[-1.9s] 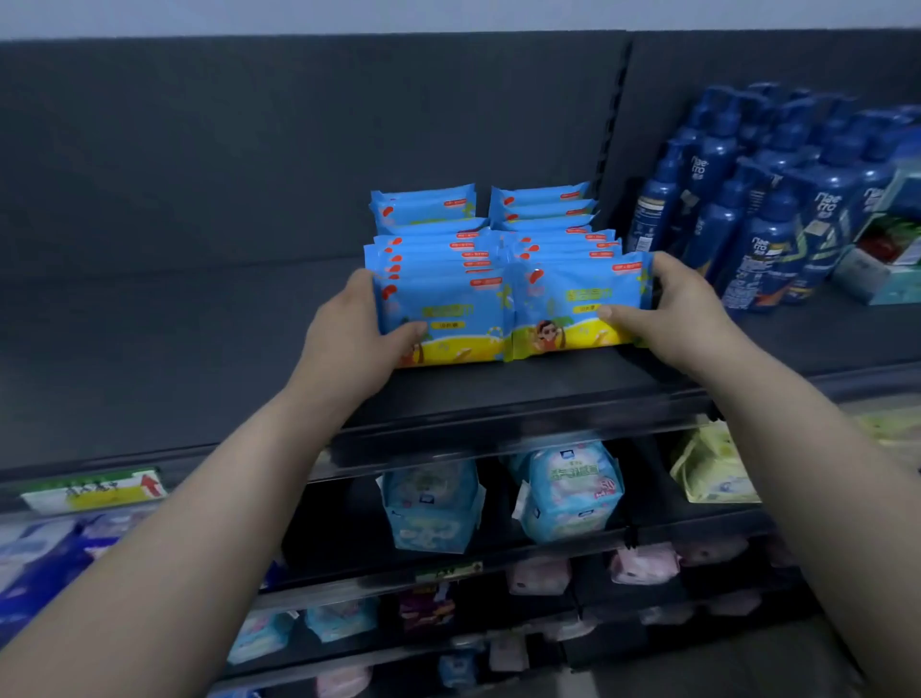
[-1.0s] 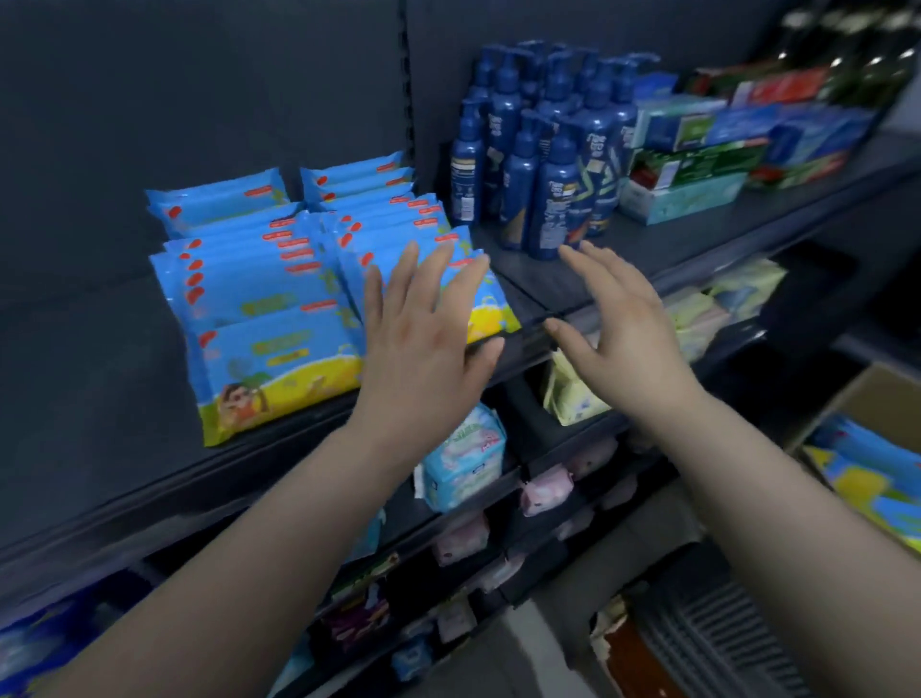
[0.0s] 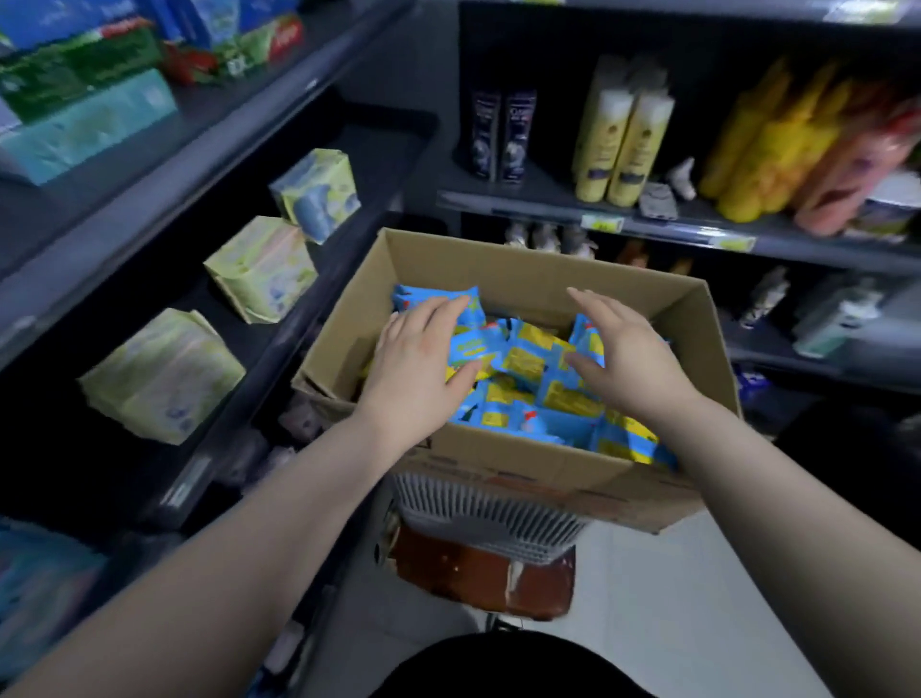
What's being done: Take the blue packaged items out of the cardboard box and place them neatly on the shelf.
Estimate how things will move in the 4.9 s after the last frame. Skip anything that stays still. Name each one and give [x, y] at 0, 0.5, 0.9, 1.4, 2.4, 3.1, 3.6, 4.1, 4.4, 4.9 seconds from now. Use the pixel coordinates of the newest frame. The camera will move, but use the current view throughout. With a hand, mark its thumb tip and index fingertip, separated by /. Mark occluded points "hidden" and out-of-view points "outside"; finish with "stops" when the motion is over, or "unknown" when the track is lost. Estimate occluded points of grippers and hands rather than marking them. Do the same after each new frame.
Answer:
blue and yellow wipes pack: hidden [600, 355] [579, 294] [511, 279] [401, 258] outside hidden outside outside outside
blue and yellow wipes pack: hidden hidden hidden hidden [465, 282] [16, 461] outside outside outside outside
left hand: [474, 363]/[459, 305] [530, 349]/[517, 293] [536, 280]/[535, 279] [499, 275]/[503, 270] [429, 283]/[409, 268] outside unknown
right hand: [569, 353]/[572, 285] [593, 378]/[596, 313] [617, 296]/[618, 281] [587, 355]/[573, 309] [484, 314]/[475, 278] outside outside outside outside outside

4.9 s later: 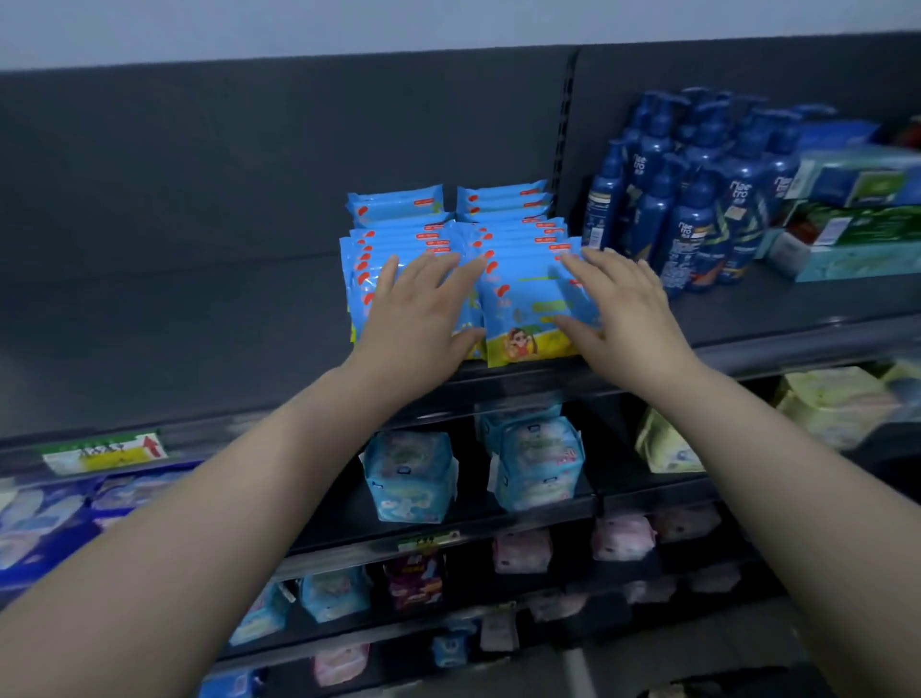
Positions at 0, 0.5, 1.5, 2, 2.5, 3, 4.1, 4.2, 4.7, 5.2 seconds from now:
blue and yellow wipes pack: hidden hidden outside outside outside outside outside outside [527, 323] [419, 328]
blue and yellow wipes pack: hidden hidden hidden hidden outside outside outside outside [711, 330] [549, 315]
left hand: [478, 326]/[476, 257] [708, 471]/[717, 400] outside outside outside outside outside [919, 410]/outside [511, 307]/[505, 295] [400, 338]/[370, 311]
right hand: [557, 316]/[565, 255] [786, 494]/[813, 423] outside outside outside outside outside outside [734, 347]/[740, 333] [560, 317]/[546, 269]

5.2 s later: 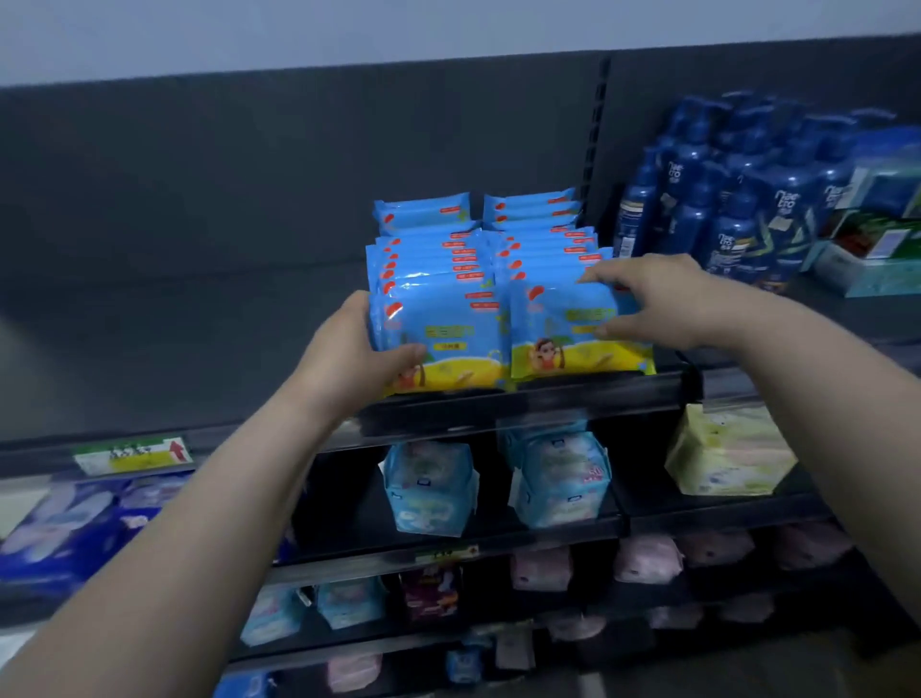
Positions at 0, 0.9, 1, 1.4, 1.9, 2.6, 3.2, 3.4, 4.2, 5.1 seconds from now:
blue and yellow wipes pack: [443, 338] [423, 345] stops
left hand: [424, 348]/[395, 320] [578, 350]/[551, 280] [655, 371]/[633, 297] outside outside outside outside outside outside [895, 475]/outside
right hand: [591, 331]/[577, 280] [670, 349]/[684, 275] [738, 369]/[760, 291] outside outside outside outside outside outside outside

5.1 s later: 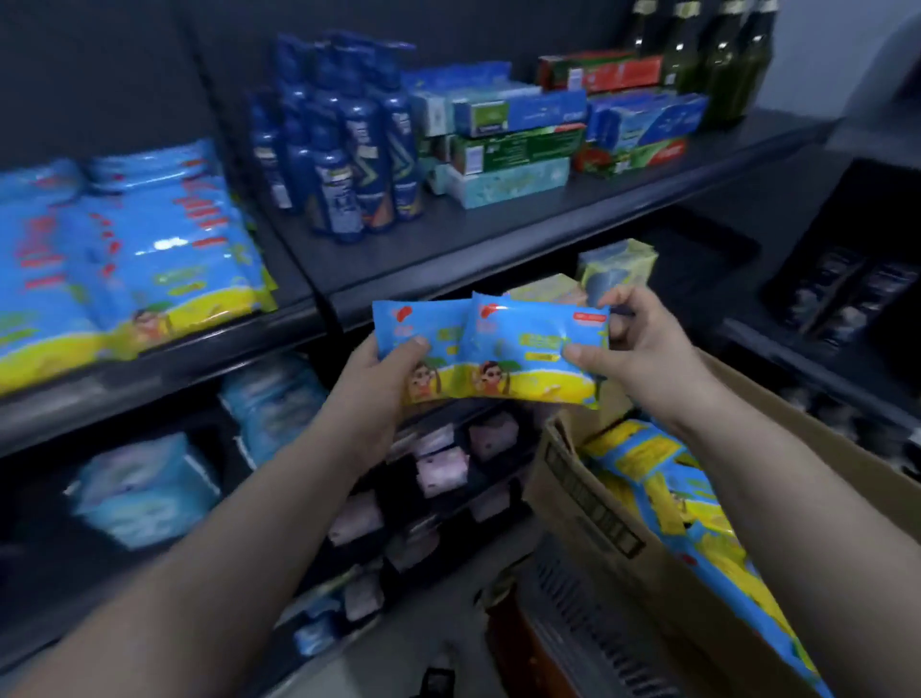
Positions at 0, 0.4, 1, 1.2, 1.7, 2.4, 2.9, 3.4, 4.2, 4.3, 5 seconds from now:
blue and yellow wipes pack: [424, 348] [150, 374] [1, 326] [9, 324] [31, 334] [14, 363] stops
blue and yellow wipes pack: [535, 350] [314, 318] [165, 280] [173, 272] [178, 287] [200, 293] stops
blue and yellow wipes pack: hidden hidden hidden hidden hidden [690, 430] [690, 430] [692, 425] [666, 326] [650, 325] [592, 321]
blue and yellow wipes pack: hidden hidden hidden hidden hidden hidden hidden hidden [687, 414] [687, 414] [719, 374]
left hand: [426, 337]/[439, 330] [106, 384]/[114, 361] outside outside outside [419, 385]/[416, 319] [655, 470]/[658, 404] [649, 402]/[670, 380] [652, 322]/[655, 311] [637, 317]/[640, 309] [593, 308]/[586, 298]
right hand: [563, 360]/[595, 316] [359, 320]/[372, 278] [193, 294]/[183, 221] [194, 287]/[193, 215] [191, 303]/[185, 216] [490, 389]/[501, 316] [756, 519]/[782, 446] [724, 471]/[736, 423] [734, 435]/[753, 398] [712, 464]/[718, 424] [763, 369]/[761, 354]

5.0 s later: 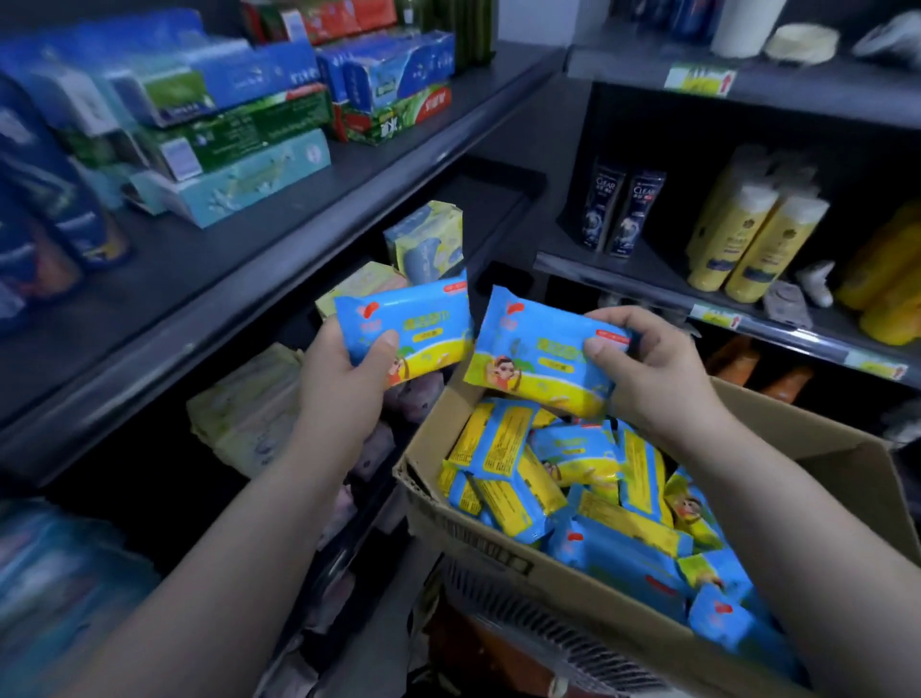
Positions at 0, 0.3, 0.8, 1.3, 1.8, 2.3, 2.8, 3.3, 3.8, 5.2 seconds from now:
blue and yellow wipes pack: [407, 328] [309, 424] outside hidden hidden hidden hidden hidden hidden hidden
blue and yellow wipes pack: [547, 353] [452, 414] outside hidden hidden hidden hidden hidden hidden hidden
left hand: [396, 325]/[387, 309] [299, 436]/[293, 416] outside unknown
right hand: [584, 337]/[577, 324] [482, 391]/[473, 382] outside unknown

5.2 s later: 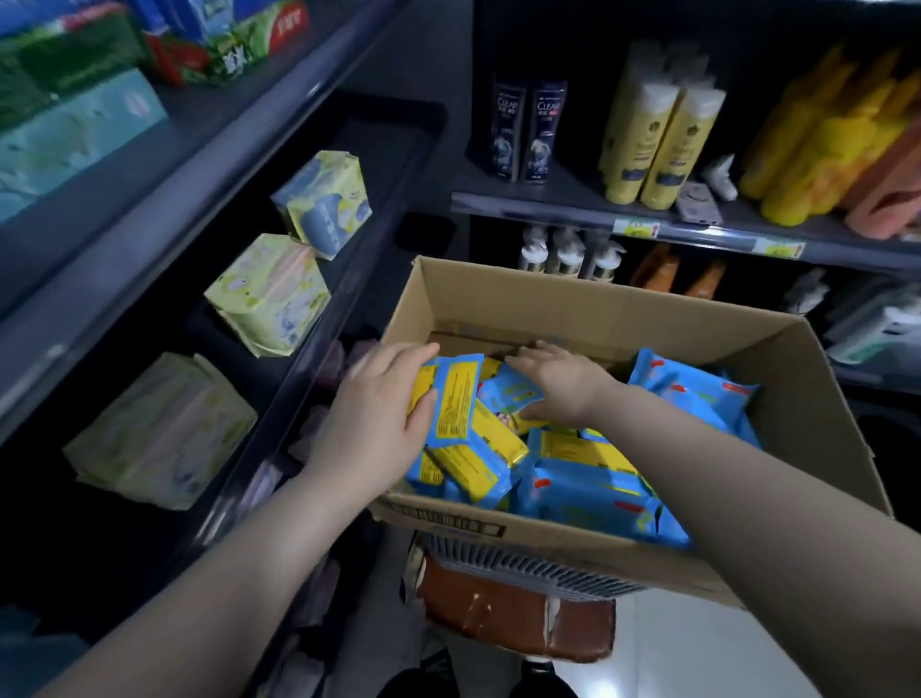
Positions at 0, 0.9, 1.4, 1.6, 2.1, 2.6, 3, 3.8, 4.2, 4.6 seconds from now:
blue and yellow wipes pack: [508, 391] [461, 351] [441, 342] [432, 339] [352, 445] hidden hidden hidden hidden hidden
blue and yellow wipes pack: hidden [544, 400] [529, 406] [530, 365] [475, 445] hidden hidden hidden hidden hidden
left hand: [429, 388]/[431, 343] [434, 360]/[419, 355] [415, 354]/[409, 343] [412, 351]/[400, 354] [399, 462]/[394, 440] unknown
right hand: [518, 411]/[507, 349] [572, 407]/[544, 371] [538, 407]/[514, 388] [535, 358]/[526, 330] [440, 440]/[432, 399] outside unknown

